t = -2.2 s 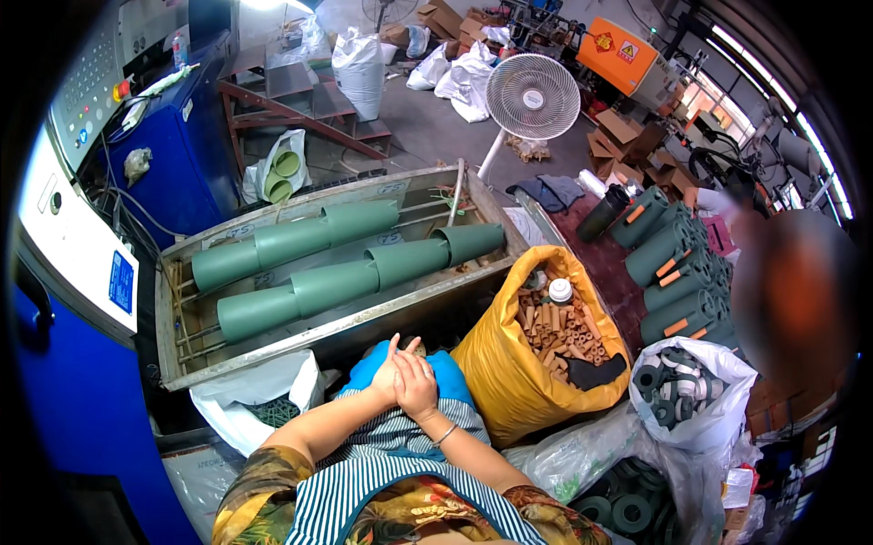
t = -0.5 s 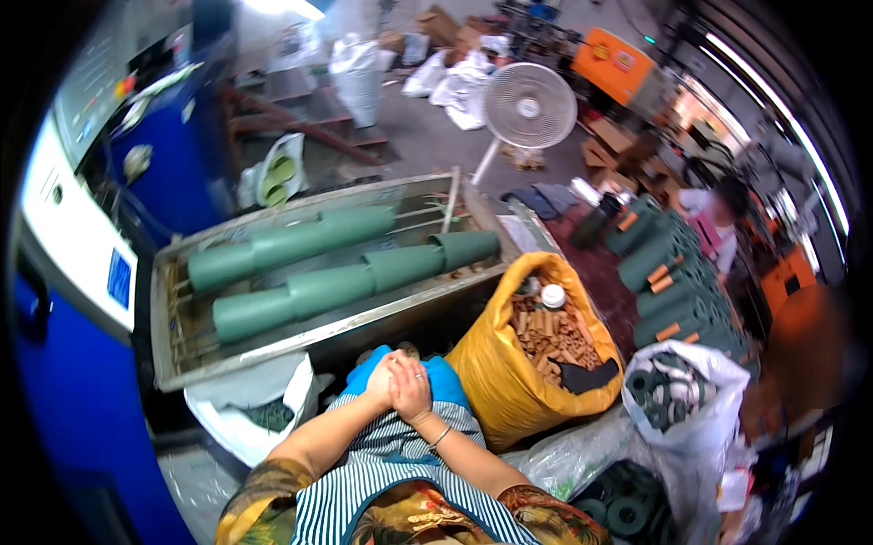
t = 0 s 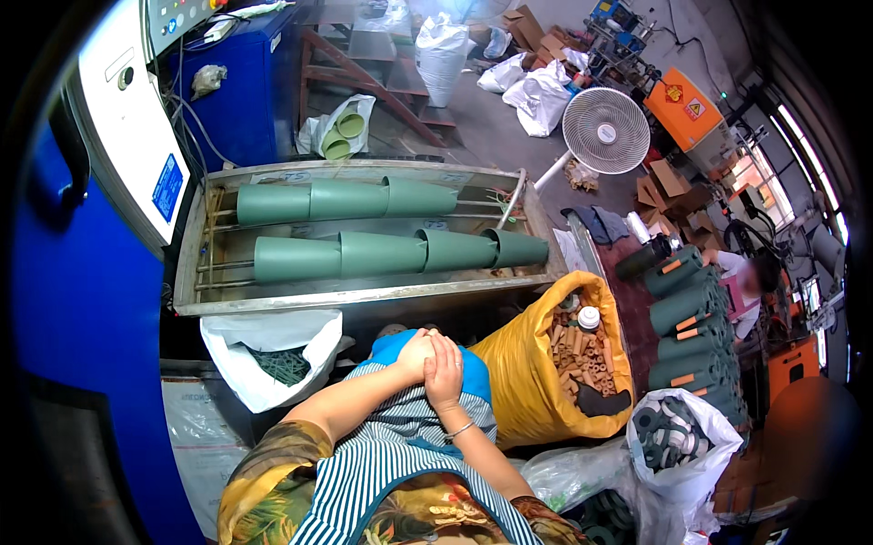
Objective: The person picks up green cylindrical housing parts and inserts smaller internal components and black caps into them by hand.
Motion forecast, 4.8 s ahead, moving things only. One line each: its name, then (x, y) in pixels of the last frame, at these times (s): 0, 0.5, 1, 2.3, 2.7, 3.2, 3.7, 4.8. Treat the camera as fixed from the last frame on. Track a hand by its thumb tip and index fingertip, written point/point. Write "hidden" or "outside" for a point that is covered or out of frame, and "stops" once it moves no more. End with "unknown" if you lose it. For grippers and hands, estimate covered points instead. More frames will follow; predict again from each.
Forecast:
green cylindrical housing: hidden hidden hidden hidden (209, 438) (257, 348) (276, 356) (253, 348)
left hand: (445, 362)/(442, 354) (365, 314)/(369, 302) (225, 454)/(217, 453) (211, 391)/(192, 372) (192, 443)/(191, 452) (210, 342)/(225, 343) (252, 344)/(266, 347) (234, 343)/(252, 334)
right hand: (427, 358)/(434, 336) (410, 365)/(418, 340) (414, 356)/(414, 340) (462, 399)/(456, 383) (376, 362)/(372, 347) (302, 377)/(291, 346) (295, 392)/(277, 358) (345, 363)/(342, 345)

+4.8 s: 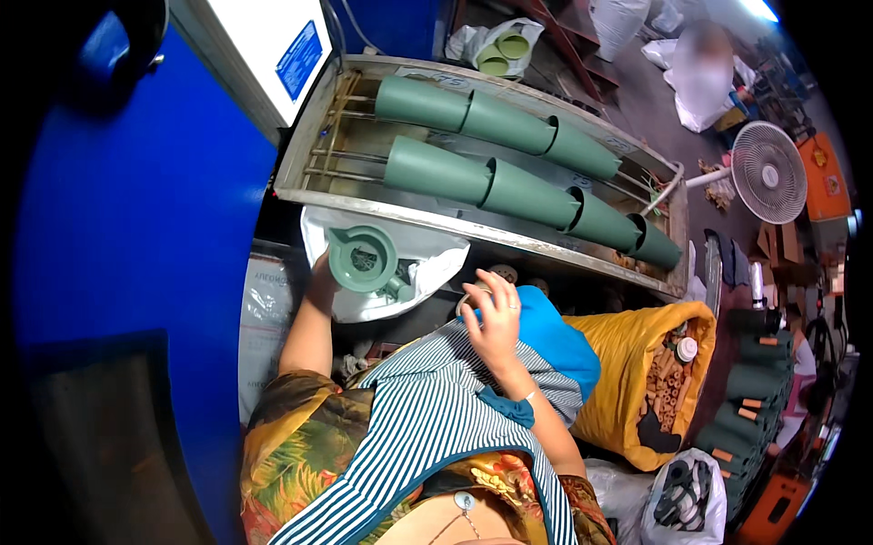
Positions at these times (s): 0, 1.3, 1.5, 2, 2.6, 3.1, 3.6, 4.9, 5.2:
green cylindrical housing: (364, 260) (364, 154) (400, 202) (400, 202) (400, 202) (400, 202) (400, 202) (365, 161) (371, 163)
left hand: (338, 243)/(361, 238) (324, 136)/(306, 140) (505, 181)/(522, 178) (658, 400)/(649, 433) (662, 328)/(663, 349) (608, 50)/(642, 103) (609, 100)/(631, 140) (341, 126)/(335, 122) (342, 133)/(336, 126)
right hand: (465, 308)/(470, 289) (617, 380)/(634, 360) (735, 448)/(742, 400) unknown

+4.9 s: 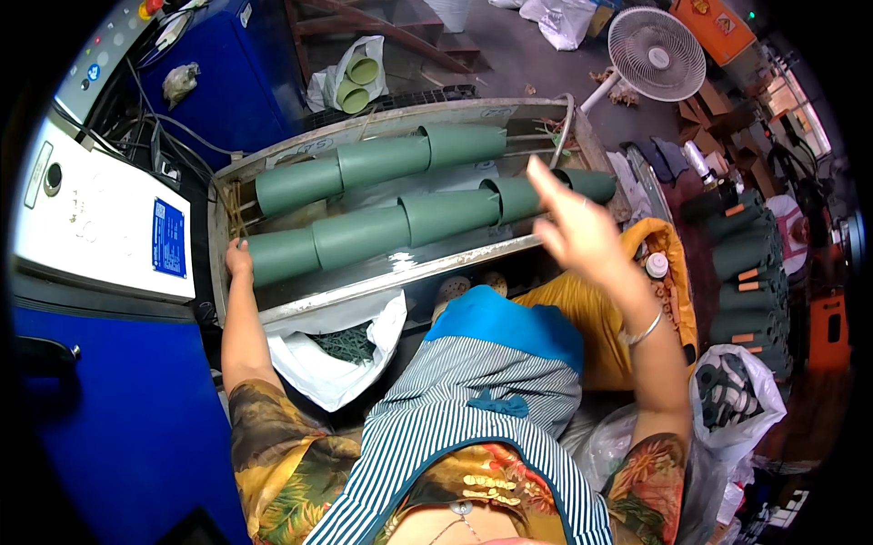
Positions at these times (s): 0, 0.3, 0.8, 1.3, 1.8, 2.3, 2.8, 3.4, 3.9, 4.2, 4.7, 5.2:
green cylindrical housing: (281, 256) (286, 257) (282, 253) (280, 267) (278, 261) (298, 246) stops
green cylindrical housing: (465, 144) (465, 144) (465, 144) (465, 144) (465, 144) (473, 139) (429, 140) (522, 81) (516, 80) (536, 106) (587, 171) (574, 223)
left hand: (244, 239)/(237, 237) (247, 246)/(239, 242) (242, 239)/(236, 240) (244, 265)/(232, 258) (246, 259)/(229, 252) (463, 175)/(469, 160) (477, 143)/(472, 139) (523, 55)/(526, 33) (530, 55)/(536, 34) (542, 77)/(543, 57) (607, 149)/(604, 120) (592, 218)/(586, 188)
right hand: (539, 223)/(533, 163) (544, 199)/(555, 135) (577, 332)/(584, 300) (546, 342)/(549, 313) (540, 357)/(541, 337) (529, 372)/(529, 358) (531, 368)/(527, 354) (520, 371)/(523, 356) (513, 371)/(512, 358) (508, 372)/(508, 361) (526, 383)/(525, 372) (537, 379)/(537, 367)

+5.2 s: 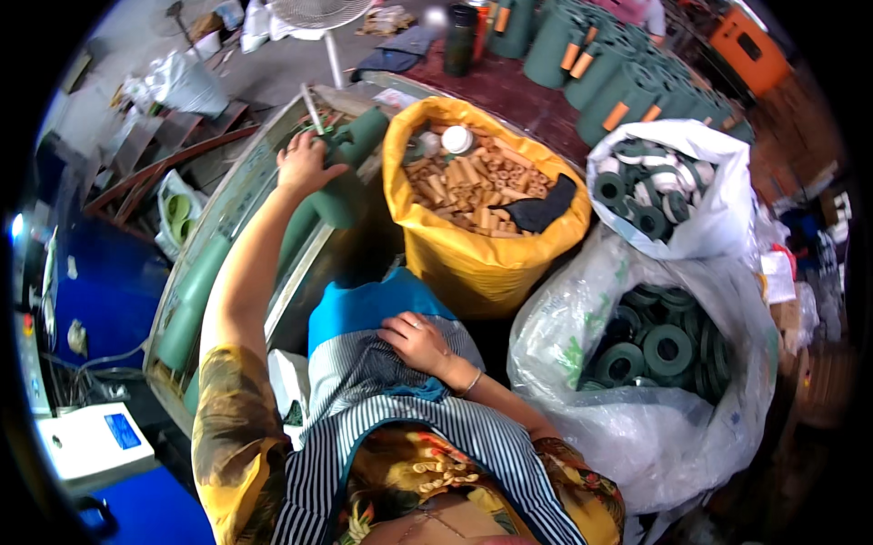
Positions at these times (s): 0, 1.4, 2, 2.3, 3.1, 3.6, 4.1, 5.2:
green cylindrical housing: (334, 188) (331, 192) (330, 193) (332, 194) (338, 193) (365, 164) (442, 175) (472, 177)
black and purple cloth: (542, 207) (524, 195) (511, 206) (506, 246) (506, 243) (413, 165) (397, 212) (421, 236)
left hand: (342, 170)/(319, 153) (338, 155)/(323, 149) (342, 156)/(325, 150) (344, 154)/(329, 150) (349, 158)/(334, 149) (359, 200)/(352, 168) (406, 252)/(399, 208) (400, 270)/(382, 229)
right hand: (397, 341)/(387, 332) (557, 198)/(555, 180) (548, 190)/(536, 168) (527, 219)/(518, 210) (522, 208)/(513, 206) (382, 169)/(389, 145) (375, 238)/(393, 229) (356, 292)/(373, 270)

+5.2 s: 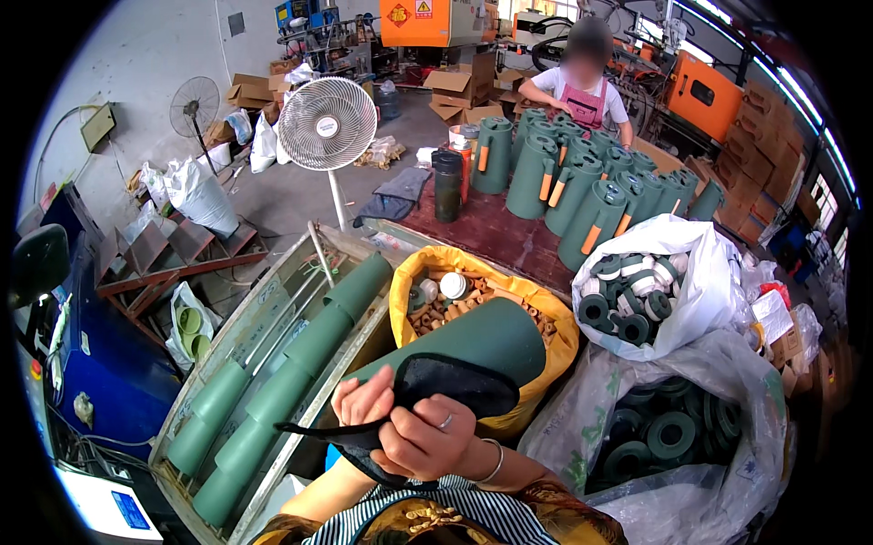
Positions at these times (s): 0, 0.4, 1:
green cylindrical housing: (457, 357) (407, 371) (445, 379)
black and purple cloth: (423, 402) (471, 331) (448, 445)
left hand: (408, 421)/(391, 392) (404, 422)/(392, 417) (351, 369)/(370, 365)
right hand: (375, 442)/(387, 426) (441, 364)/(456, 327) (471, 369)/(457, 347)

